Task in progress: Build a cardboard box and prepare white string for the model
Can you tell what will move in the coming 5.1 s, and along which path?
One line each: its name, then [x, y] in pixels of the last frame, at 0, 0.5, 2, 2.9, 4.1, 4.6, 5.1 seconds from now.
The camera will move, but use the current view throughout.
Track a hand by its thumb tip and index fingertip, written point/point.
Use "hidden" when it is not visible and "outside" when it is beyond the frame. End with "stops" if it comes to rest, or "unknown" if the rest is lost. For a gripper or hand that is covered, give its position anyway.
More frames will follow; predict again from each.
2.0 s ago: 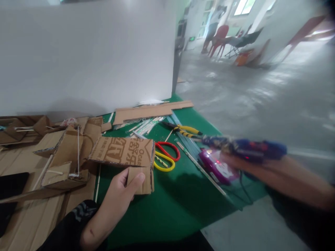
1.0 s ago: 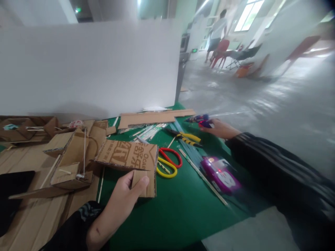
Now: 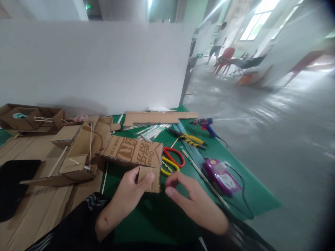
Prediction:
printed cardboard box model with flap: [136, 158] [136, 157] [126, 151] [127, 147] [126, 144] [115, 141] [115, 142]
left hand: [153, 172]/[154, 173] [153, 172]/[154, 171] [137, 174]/[137, 174] [131, 173]/[131, 170] [129, 176]/[130, 175] [119, 170]/[121, 168] [119, 170]/[120, 166]

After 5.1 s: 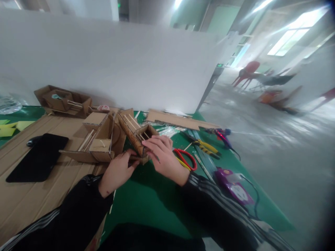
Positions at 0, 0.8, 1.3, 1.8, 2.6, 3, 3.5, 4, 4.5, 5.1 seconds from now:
right hand: [150, 151]/[142, 143] [153, 151]/[145, 143] [152, 151]/[145, 144] [152, 151]/[144, 144] [153, 155]/[147, 147] stops

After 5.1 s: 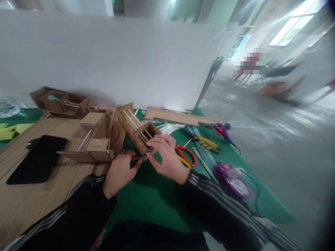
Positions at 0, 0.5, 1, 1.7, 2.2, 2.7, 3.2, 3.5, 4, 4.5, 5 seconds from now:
printed cardboard box model with flap: [138, 130] [138, 130] [137, 131] [140, 137] [140, 151] [148, 155] [152, 159] [150, 160] [142, 154] [140, 153] [141, 152]
left hand: [139, 159]/[136, 158] [139, 160]/[136, 160] [139, 159]/[136, 157] [140, 161]/[136, 151] [139, 170]/[140, 171] [138, 178]/[151, 171] [124, 187]/[135, 167] [120, 199]/[124, 171] [124, 194]/[126, 176] [122, 193]/[122, 176] [122, 193]/[123, 175]
right hand: [149, 153]/[146, 145] [149, 152]/[146, 145] [150, 153]/[146, 146] [156, 145]/[155, 136] [165, 147]/[168, 141] [173, 161]/[173, 158] [172, 176]/[175, 166] [168, 181]/[171, 168] [136, 181]/[129, 165] [132, 176]/[119, 171] [132, 177]/[120, 171]

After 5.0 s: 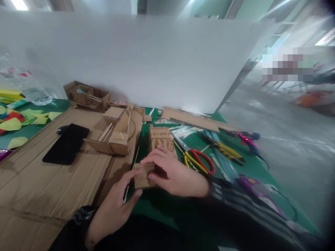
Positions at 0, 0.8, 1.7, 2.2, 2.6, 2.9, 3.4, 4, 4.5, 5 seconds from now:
printed cardboard box model with flap: [160, 151] [161, 150] [161, 151] [161, 151] [161, 151] [162, 153] [164, 160] stops
left hand: [138, 188]/[139, 171] [134, 180]/[134, 172] [133, 177]/[130, 163] [134, 177]/[132, 165] [132, 177]/[131, 164] [130, 175]/[129, 162] [129, 174]/[130, 163] [132, 177]/[131, 164] [133, 178]/[132, 165] [131, 175]/[131, 164]
right hand: [152, 174]/[141, 166] [154, 181]/[144, 164] [155, 181]/[144, 165] [155, 179]/[145, 165] [156, 178]/[145, 163] [159, 172]/[148, 161] [180, 156]/[174, 148] [178, 153]/[176, 147] [173, 154]/[172, 160] [173, 155]/[172, 159]

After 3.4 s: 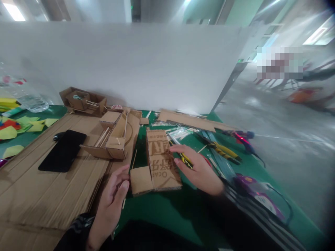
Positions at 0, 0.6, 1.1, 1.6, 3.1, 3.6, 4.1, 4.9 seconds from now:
printed cardboard box model with flap: [160, 162] [160, 162] [161, 163] [162, 162] [156, 150] [163, 150] [163, 150] [148, 148]
left hand: [126, 179]/[127, 167] [129, 182]/[128, 168] [130, 182]/[129, 169] [128, 180]/[128, 168] [136, 176]/[136, 160] [137, 177]/[136, 165] [138, 177]/[135, 166] [140, 175]/[142, 169]
right hand: [176, 158]/[170, 150] [174, 155]/[173, 149] [168, 157]/[168, 163] [169, 157]/[169, 161] [167, 170]/[167, 169] [172, 167]/[171, 167] [171, 167]/[171, 167] [160, 184]/[156, 179]

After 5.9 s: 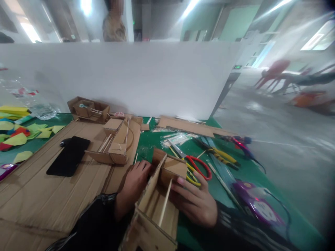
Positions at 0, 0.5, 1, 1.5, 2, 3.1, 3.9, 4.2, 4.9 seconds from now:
printed cardboard box model with flap: [158, 202] [172, 200] [172, 199] [177, 195] stops
right hand: [177, 198]/[171, 201] [191, 196]/[182, 198] [180, 190]/[177, 163] [184, 184]/[181, 162] [180, 185]/[176, 163] [182, 185]/[177, 163] [199, 160]/[198, 156] [200, 160]/[198, 159] [187, 189]/[180, 162]

